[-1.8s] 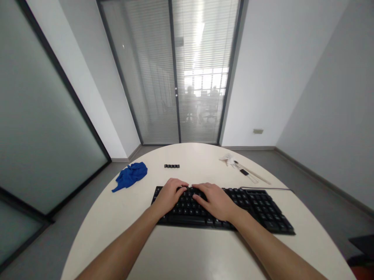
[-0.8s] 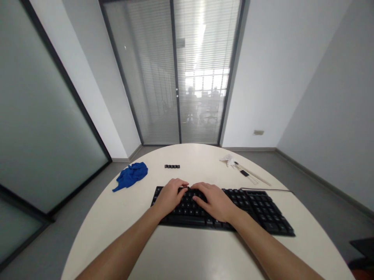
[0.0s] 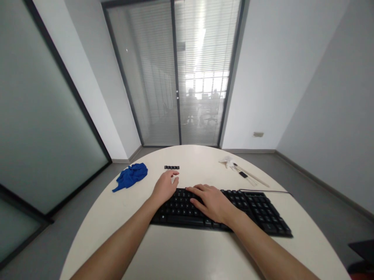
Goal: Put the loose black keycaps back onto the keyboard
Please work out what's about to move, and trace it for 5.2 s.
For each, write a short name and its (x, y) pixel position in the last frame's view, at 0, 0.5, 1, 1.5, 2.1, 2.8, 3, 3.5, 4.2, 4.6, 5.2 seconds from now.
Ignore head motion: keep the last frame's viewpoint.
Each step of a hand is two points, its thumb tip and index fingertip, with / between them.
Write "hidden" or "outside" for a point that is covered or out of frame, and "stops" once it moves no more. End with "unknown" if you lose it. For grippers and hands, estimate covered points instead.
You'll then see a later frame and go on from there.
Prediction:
black keycap: (178, 167) (178, 167) (182, 172) (179, 186) (179, 189) stops
left hand: (176, 178)/(178, 174) (178, 169)/(180, 169) (181, 175)/(184, 172) (177, 187)/(181, 184) (178, 189)/(181, 186) (179, 188)/(183, 189) (179, 187)/(183, 188) (180, 186)/(181, 189) (180, 185)/(181, 190) (174, 170)/(177, 166) (178, 172)/(181, 172)

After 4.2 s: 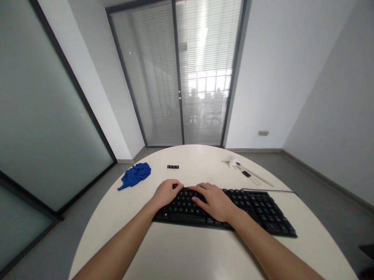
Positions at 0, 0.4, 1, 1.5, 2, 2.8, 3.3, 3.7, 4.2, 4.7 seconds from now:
black keycap: (178, 166) (178, 166) (180, 170) (176, 185) (176, 186) (178, 188) (179, 189) hidden hidden hidden
left hand: (183, 184)/(183, 189) (177, 170)/(179, 166) (181, 172)/(183, 172) (176, 186)/(177, 184) (176, 187)/(179, 186) (178, 187)/(181, 189) (182, 192)/(183, 185) (186, 205)/(182, 186) (176, 189)/(177, 178) (167, 193)/(171, 183)

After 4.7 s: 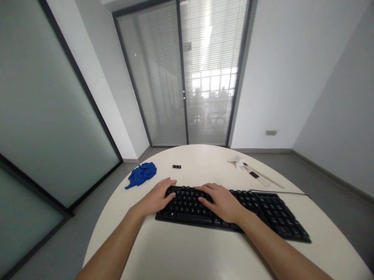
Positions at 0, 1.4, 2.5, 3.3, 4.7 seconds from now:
left hand: (174, 193)/(177, 182) (171, 203)/(172, 202) (170, 202)/(172, 203) (171, 196)/(172, 195) (179, 168)/(182, 170)

